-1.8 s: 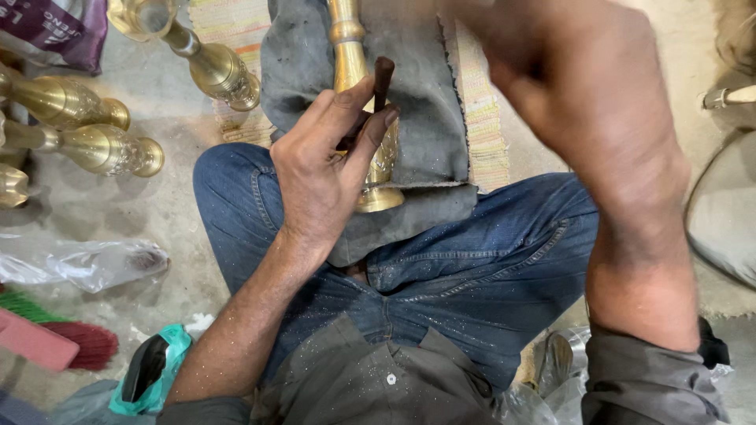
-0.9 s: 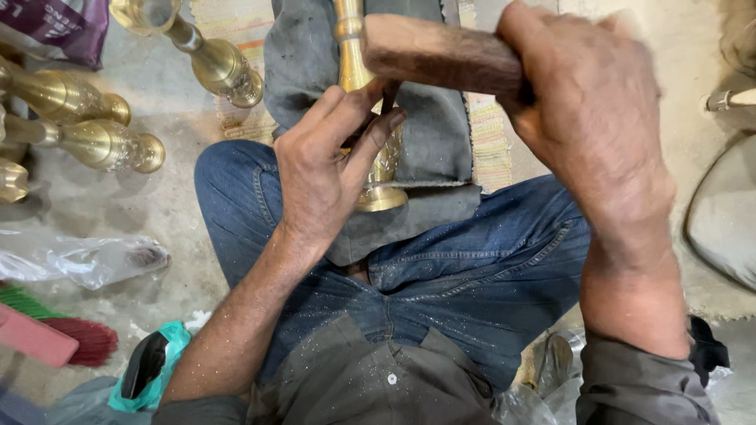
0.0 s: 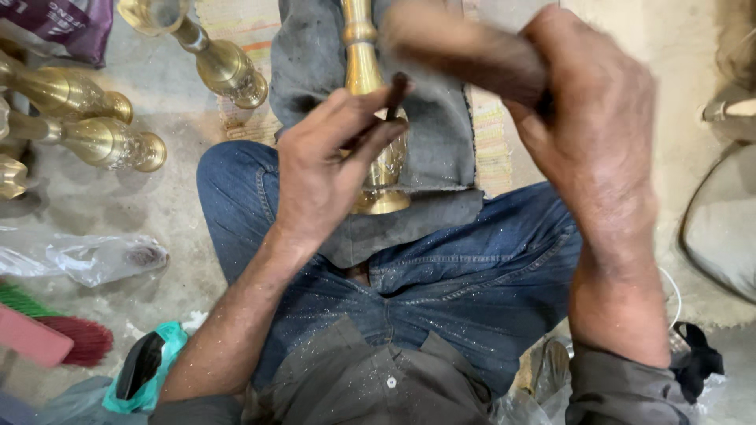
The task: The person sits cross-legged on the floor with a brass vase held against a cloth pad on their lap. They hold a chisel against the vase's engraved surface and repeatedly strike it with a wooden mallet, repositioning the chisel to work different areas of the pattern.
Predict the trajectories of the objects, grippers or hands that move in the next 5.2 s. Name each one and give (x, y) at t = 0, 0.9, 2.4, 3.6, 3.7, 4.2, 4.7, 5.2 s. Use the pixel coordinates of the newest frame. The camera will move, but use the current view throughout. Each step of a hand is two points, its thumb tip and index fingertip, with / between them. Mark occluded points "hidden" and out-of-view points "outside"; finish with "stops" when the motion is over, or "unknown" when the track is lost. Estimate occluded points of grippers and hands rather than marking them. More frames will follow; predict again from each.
metal chisel: (393, 104) (288, 126) (401, 151) (402, 147) (408, 142) (406, 144) (413, 140) (412, 142)
wooden block mallet: (484, 57) (477, 99) (484, 132) (484, 128) (532, 104) (484, 127) (527, 117) (483, 128)
left hand: (397, 134)/(391, 97) (307, 130)/(293, 107) (405, 171)/(399, 136) (408, 167)/(407, 126) (406, 169)/(414, 120) (411, 169)/(415, 120) (410, 168)/(420, 121) (412, 164)/(421, 118)
right hand: (504, 78)/(536, 61) (452, 145)/(469, 114) (511, 148)/(528, 131) (514, 140)/(524, 119) (503, 130)/(532, 121) (513, 149)/(524, 126) (506, 140)/(535, 123) (507, 150)/(523, 138)

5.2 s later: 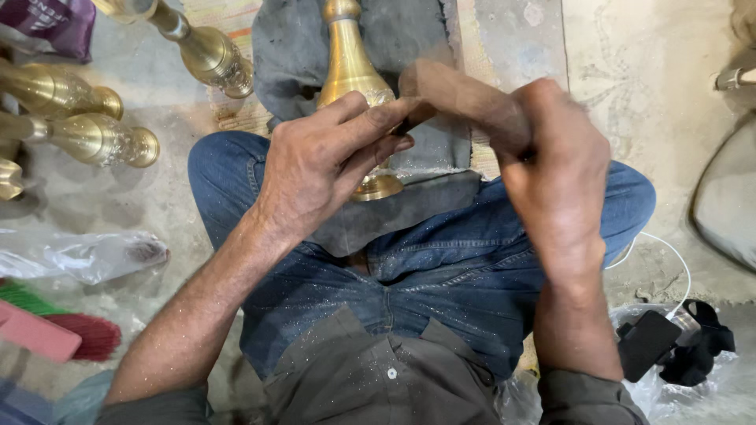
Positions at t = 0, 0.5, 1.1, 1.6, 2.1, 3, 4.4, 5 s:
metal chisel: (404, 124) (406, 124) (382, 120) (379, 134) (382, 132) hidden (310, 94) (352, 114)
wooden block mallet: (480, 106) (504, 100) (482, 106) (558, 51) (504, 51) (476, 105) (428, 91) (395, 17)
left hand: (405, 148)/(412, 98) (400, 152)/(409, 105) (393, 146)/(392, 105) (395, 151)/(380, 109) (396, 152)/(383, 113) (397, 159)/(390, 124) (321, 102)/(312, 67) (374, 135)/(358, 104)
right hand: (506, 129)/(521, 115) (504, 126)/(524, 114) (495, 123)/(516, 109) (514, 82)/(527, 48) (520, 97)/(530, 67) (514, 112)/(524, 86) (410, 152)/(431, 113) (395, 77)/(426, 40)

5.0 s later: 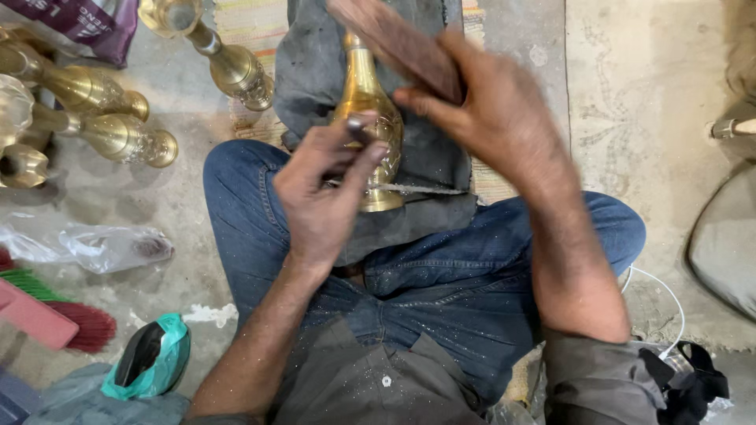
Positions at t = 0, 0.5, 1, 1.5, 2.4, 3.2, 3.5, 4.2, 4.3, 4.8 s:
metal chisel: (360, 133) (371, 127) (368, 129) (369, 124) (372, 133) (380, 125) (381, 131) stops
wooden block mallet: (408, 50) (448, 55) (454, 86) (445, 70) (443, 93) (457, 62) (437, 89) (445, 63) (427, 89) (439, 66)
left hand: (380, 154)/(367, 125) (381, 149)/(365, 111) (381, 144)/(367, 121) (378, 146)/(361, 113) (386, 148)/(374, 126) (390, 148)/(382, 111) stops
right hand: (403, 103)/(435, 71) (475, 78)/(476, 32) (492, 85)/(494, 64) (481, 80)/(494, 53) (477, 99)/(484, 68) (482, 98)/(484, 60) (474, 101)/(478, 60) (473, 97)/(476, 64) (465, 101)/(473, 65) (464, 100)/(464, 65)

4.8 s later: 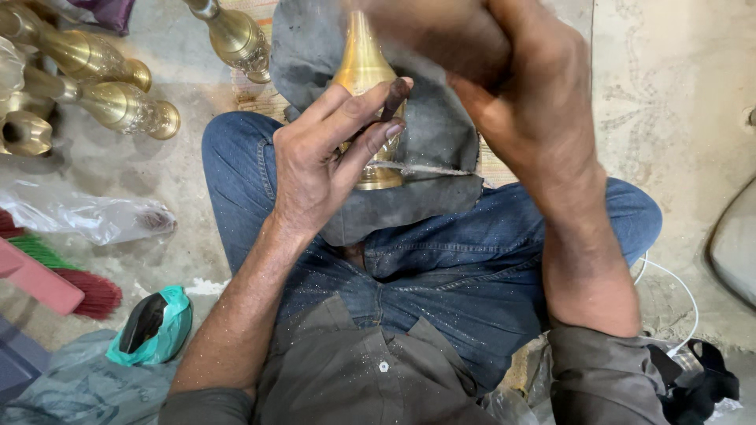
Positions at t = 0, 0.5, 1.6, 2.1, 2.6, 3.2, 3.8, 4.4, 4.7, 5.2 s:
metal chisel: (391, 105) (389, 113) (391, 110) (385, 123) (386, 117) (383, 123) (393, 120) (403, 120) stops
wooden block mallet: (449, 33) (427, 63) (440, 43) (416, 77) (426, 54) (423, 69) (436, 62) (521, 36) (453, 94) (509, 68)
left hand: (394, 135)/(388, 90) (397, 132)/(390, 94) (389, 139)/(385, 97) (391, 139)/(389, 108) (387, 141)/(383, 102) (384, 146)/(380, 115) (394, 147)/(387, 104) (395, 151)/(402, 105) (392, 147)/(398, 111) (394, 154)/(405, 112)
right hand: (475, 74)/(476, 31) (473, 83)/(474, 39) (467, 77)/(474, 34) (457, 82)/(459, 23) (453, 75)/(465, 22) (459, 73)/(467, 32) (473, 75)/(467, 44) (449, 48)/(479, 42) (454, 45)/(482, 44) (456, 41)/(490, 38)

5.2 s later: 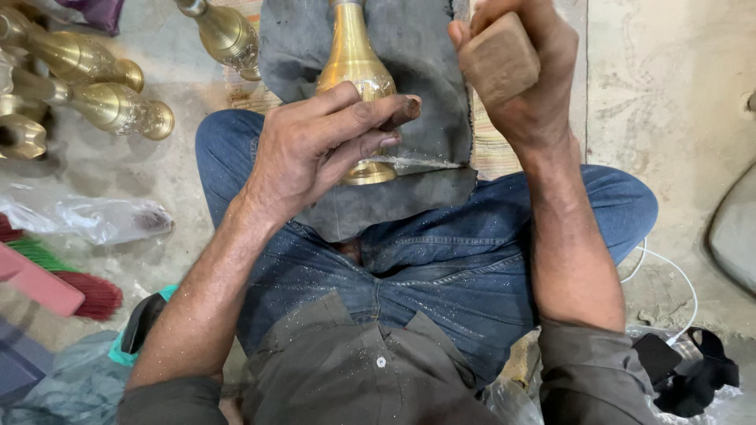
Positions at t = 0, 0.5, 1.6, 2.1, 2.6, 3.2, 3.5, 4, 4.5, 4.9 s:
metal chisel: (396, 118) hidden (388, 91) (387, 89) (384, 95) (384, 94) (390, 85) (388, 95) (391, 88) (393, 90)
wooden block mallet: (501, 59) (450, 86) (455, 19) (538, 11) (462, 58) (459, 51) (489, 32) (459, 50) (482, 31) (481, 34)
left hand: (388, 149)/(398, 106) (388, 147)/(394, 123) (394, 123)/(396, 78) (387, 123)/(386, 77) (392, 121)/(386, 88) (390, 119)/(387, 85) (386, 119)/(388, 69) (390, 122)/(389, 81) (387, 120)/(385, 78) (387, 120)/(391, 74)
right hand: (447, 32)/(481, 29) (448, 34)/(480, 30) (478, 38)/(480, 1) (470, 61)/(502, 40) (488, 72)/(512, 40) (482, 62)/(504, 35) (485, 59)/(506, 36) (480, 54)/(504, 19) (486, 45)/(508, 13) (481, 48)/(505, 36)

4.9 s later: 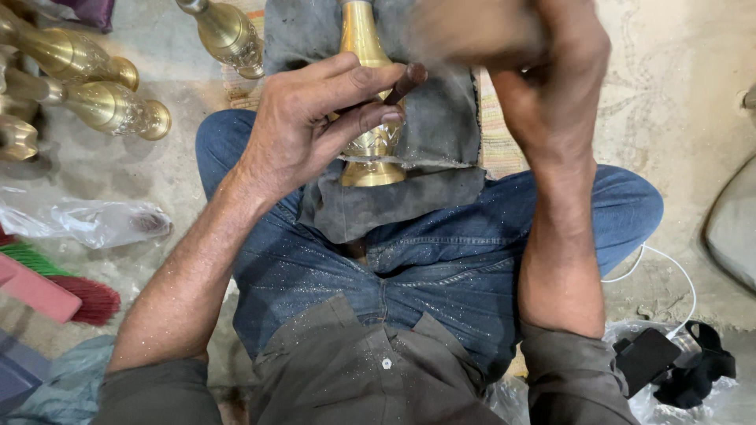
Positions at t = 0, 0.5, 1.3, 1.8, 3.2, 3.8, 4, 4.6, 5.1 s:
metal chisel: (400, 89) (401, 93) (406, 97) (406, 98) (400, 105) (297, 13) (316, 2) (365, 69) (367, 71)
wooden block mallet: (487, 32) (470, 45) (528, 29) (493, 61) (488, 73) (423, 57) (429, 80) outside outside
left hand: (394, 120)/(399, 73) (394, 118)/(397, 82) (394, 127)/(412, 83) (395, 127)/(414, 81) (392, 130)/(417, 88) (301, 25)/outside (330, 16)/outside (382, 96)/(359, 58) (380, 97)/(360, 60)
right hand: (486, 46)/(511, 34) (487, 42)/(513, 42) (483, 20)/(515, 14) (499, 19)/(520, 6) (485, 22)/(507, 31) (394, 128)/(417, 79) (409, 126)/(408, 87) (486, 20)/outside (507, 13)/outside

